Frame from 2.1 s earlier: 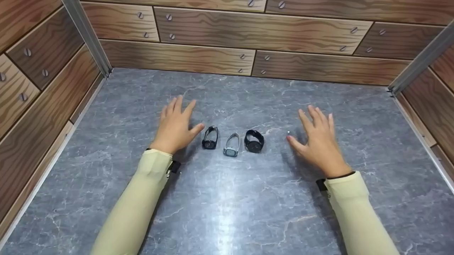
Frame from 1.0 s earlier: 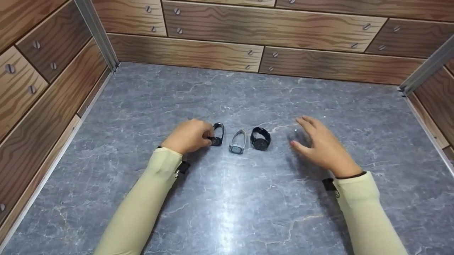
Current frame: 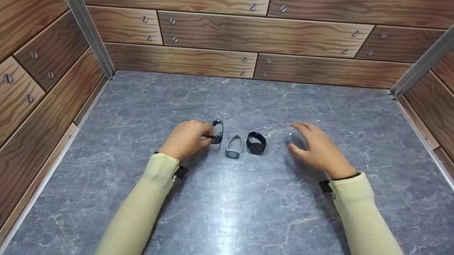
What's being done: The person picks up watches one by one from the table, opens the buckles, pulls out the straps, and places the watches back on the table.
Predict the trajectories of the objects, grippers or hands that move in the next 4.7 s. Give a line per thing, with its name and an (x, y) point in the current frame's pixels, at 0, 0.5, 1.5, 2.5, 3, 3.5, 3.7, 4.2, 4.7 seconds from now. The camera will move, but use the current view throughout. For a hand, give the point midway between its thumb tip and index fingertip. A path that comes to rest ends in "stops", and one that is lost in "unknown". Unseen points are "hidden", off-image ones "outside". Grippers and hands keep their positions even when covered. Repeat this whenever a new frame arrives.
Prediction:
black watch with thin strap: (217, 133) (225, 125) (246, 124) (269, 133) (263, 133) (264, 131) (264, 130) (259, 138) (260, 137)
left hand: (219, 142) (225, 137) (243, 138) (267, 135) (260, 145) (257, 136) (255, 135) (262, 141) (269, 140)
right hand: (295, 137) (295, 137) (277, 132) (283, 129) (277, 135) (280, 135) (281, 133) (270, 141) (269, 142)

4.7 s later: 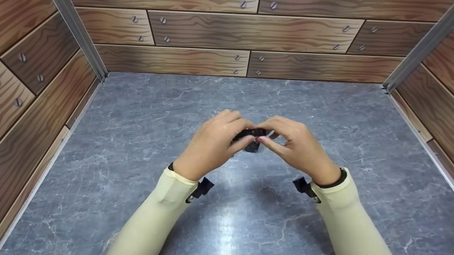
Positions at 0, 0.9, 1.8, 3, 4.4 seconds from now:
black watch with thin strap: (252, 134) (254, 135) (253, 135) (260, 138) (257, 136)

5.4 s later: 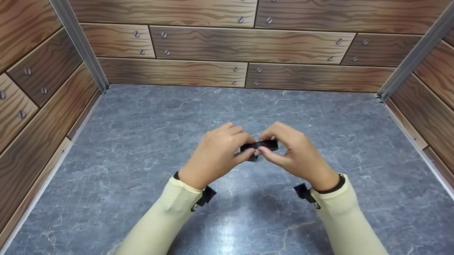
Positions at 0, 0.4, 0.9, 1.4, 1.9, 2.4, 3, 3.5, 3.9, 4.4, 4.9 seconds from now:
black watch with thin strap: (260, 145) (257, 137) (251, 157) (249, 151) (250, 147) (251, 144) (251, 145) (248, 149) (247, 150) (250, 149) (252, 149)
right hand: (265, 148) (273, 138) (264, 148) (264, 149) (265, 149) (263, 148) (264, 149) (266, 153) stops

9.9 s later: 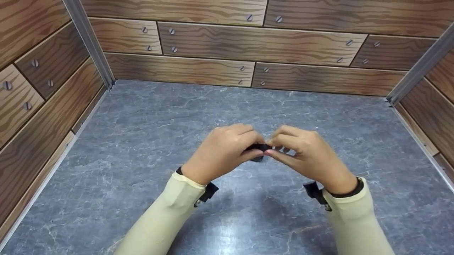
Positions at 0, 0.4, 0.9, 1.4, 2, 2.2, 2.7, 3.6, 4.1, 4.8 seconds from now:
right hand: (271, 154) (272, 154) (273, 153) (273, 150) (274, 148) (274, 148) (274, 147) (272, 148) (274, 145) (270, 151)

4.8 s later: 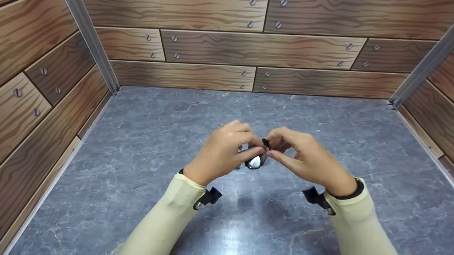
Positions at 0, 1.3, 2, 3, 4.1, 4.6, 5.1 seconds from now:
black watch with thin strap: (257, 157) (258, 158) (260, 152) (260, 156) (265, 155) stops
right hand: (270, 154) (270, 156) (274, 148) (274, 142) (277, 150) (279, 149) (280, 148)

